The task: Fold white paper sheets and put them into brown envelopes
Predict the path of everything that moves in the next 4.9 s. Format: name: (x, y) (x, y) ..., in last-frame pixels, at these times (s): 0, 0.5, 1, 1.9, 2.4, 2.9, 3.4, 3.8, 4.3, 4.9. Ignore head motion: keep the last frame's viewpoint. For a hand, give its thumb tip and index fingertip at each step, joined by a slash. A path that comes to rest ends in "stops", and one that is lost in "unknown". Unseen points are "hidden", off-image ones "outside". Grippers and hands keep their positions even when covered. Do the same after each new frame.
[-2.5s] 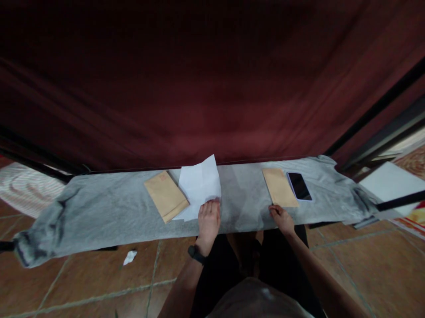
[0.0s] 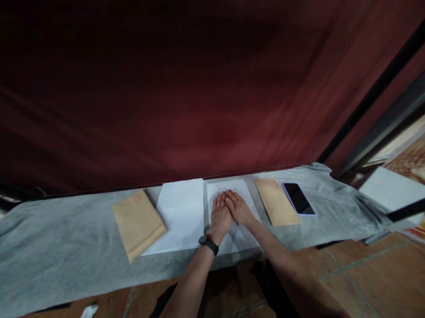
white paper sheet: (231, 213) (232, 214) (234, 211) (232, 212) (234, 212) (234, 211) (232, 206) (234, 203) (233, 201) (230, 204)
left hand: (228, 207)/(228, 195) (224, 198)/(219, 188) (235, 219)/(233, 203) (238, 240)/(236, 221) (230, 259)/(235, 233) (226, 252)/(233, 236) (220, 224)/(224, 227) (218, 214)/(216, 208) (213, 209)/(210, 216) (211, 209)/(209, 206)
right hand: (228, 201)/(223, 194) (235, 196)/(234, 187) (233, 208)/(233, 195) (245, 222)/(245, 206) (249, 219)/(241, 209) (260, 222)/(244, 212) (263, 225)/(247, 218) (254, 210)/(255, 216) (252, 200)/(254, 204) (250, 202)/(252, 194)

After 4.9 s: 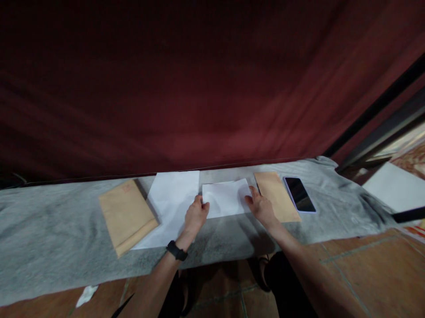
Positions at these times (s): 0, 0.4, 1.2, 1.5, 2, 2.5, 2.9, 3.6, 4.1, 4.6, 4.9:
left hand: (205, 204)/(204, 200) (206, 203)/(204, 195) (228, 207)/(226, 194) (229, 208)/(224, 194) (218, 206)/(211, 193) (227, 200)/(227, 186) (220, 198)/(216, 186) (229, 207)/(229, 192) (217, 206)/(212, 194) (209, 198)/(206, 188) (208, 186)/(206, 181)
right hand: (248, 197)/(250, 189) (243, 197)/(243, 187) (230, 206)/(226, 195) (233, 202)/(232, 190) (243, 195)/(247, 186) (223, 193)/(222, 185) (233, 194)/(236, 183) (231, 202)/(230, 190) (239, 203)/(245, 189) (222, 221)/(224, 201) (237, 196)/(232, 189)

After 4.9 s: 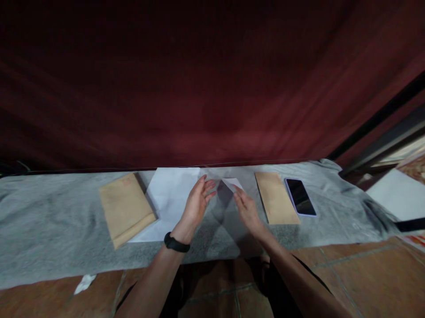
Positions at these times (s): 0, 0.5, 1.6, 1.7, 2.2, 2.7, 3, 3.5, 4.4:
white paper sheet: (225, 191) (228, 199) stops
left hand: (207, 183)/(206, 178) (215, 203)/(206, 182) (232, 205)/(225, 190) (230, 203)/(222, 190) (222, 200)/(218, 187) (224, 200)/(223, 187) (220, 200)/(216, 186) (227, 209)/(225, 195) (222, 215)/(217, 199)
right hand: (236, 195)/(231, 188) (251, 193)/(251, 188) (233, 202)/(232, 190) (235, 201)/(237, 189) (237, 197)/(240, 186) (229, 197)/(229, 186) (233, 197)/(237, 186) (233, 209)/(232, 196) (244, 210)/(246, 197)

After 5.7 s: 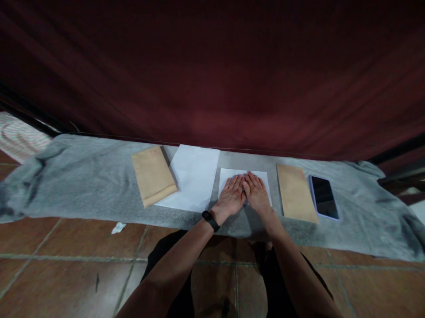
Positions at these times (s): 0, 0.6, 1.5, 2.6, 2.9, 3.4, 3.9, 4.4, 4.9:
left hand: (243, 193)/(244, 180) (237, 184)/(234, 172) (242, 187)/(240, 176) (236, 183)/(233, 172) (232, 183)/(227, 171) (240, 194)/(241, 180) (234, 190)/(229, 177) (242, 194)/(243, 180) (240, 196)/(241, 183)
right hand: (245, 185)/(244, 176) (252, 184)/(257, 174) (269, 190)/(267, 181) (247, 186)/(251, 175) (256, 186)/(263, 175) (245, 195)/(248, 182) (254, 196)/(261, 183) (249, 188)/(251, 176) (243, 183)/(243, 175)

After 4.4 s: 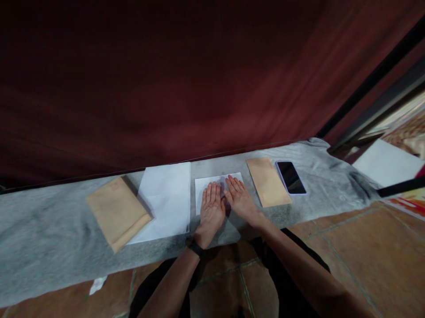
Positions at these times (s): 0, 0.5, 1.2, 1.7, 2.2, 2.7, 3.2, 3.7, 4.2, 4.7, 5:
left hand: (221, 200)/(218, 186) (220, 203)/(218, 189) (214, 200)/(207, 188) (218, 203)/(213, 188) (217, 206)/(209, 193) (215, 207)/(208, 192) (221, 214)/(221, 197) (222, 218)/(214, 201) (216, 216)/(205, 201) (222, 210)/(223, 192) (218, 206)/(215, 190)
right hand: (225, 193)/(225, 180) (219, 190)/(218, 181) (231, 188)/(233, 176) (226, 199)/(226, 185) (229, 203)/(230, 188) (233, 200)/(239, 185) (224, 211)/(224, 195) (229, 215)/(231, 197) (235, 212)/(242, 194) (222, 208)/(220, 193) (223, 206)/(224, 192)

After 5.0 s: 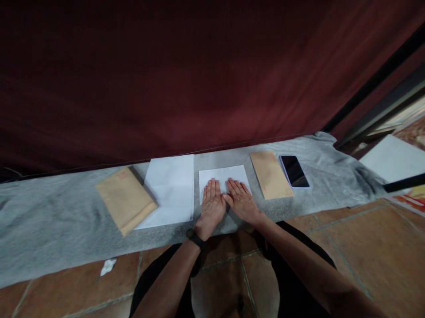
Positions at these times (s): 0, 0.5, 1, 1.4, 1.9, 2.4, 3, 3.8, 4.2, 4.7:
white paper sheet: (224, 184) (224, 184) (223, 185) (223, 184) (223, 184) (223, 183) (225, 185) (212, 170) (218, 177) (226, 184)
left hand: (221, 197)/(218, 182) (214, 194)/(206, 183) (223, 188)/(221, 176) (217, 185)/(209, 175) (225, 184)/(222, 173) (218, 182)/(214, 172) (214, 185)/(207, 174) (205, 178)/(214, 172) (237, 193)/(245, 201) (229, 197)/(226, 182)
right hand: (225, 197)/(227, 183) (234, 192)/(243, 178) (223, 186)/(223, 176) (232, 184)/(237, 173) (228, 181)/(228, 171) (225, 179)/(228, 170) (243, 177)/(243, 173) (243, 169)/(237, 170) unknown

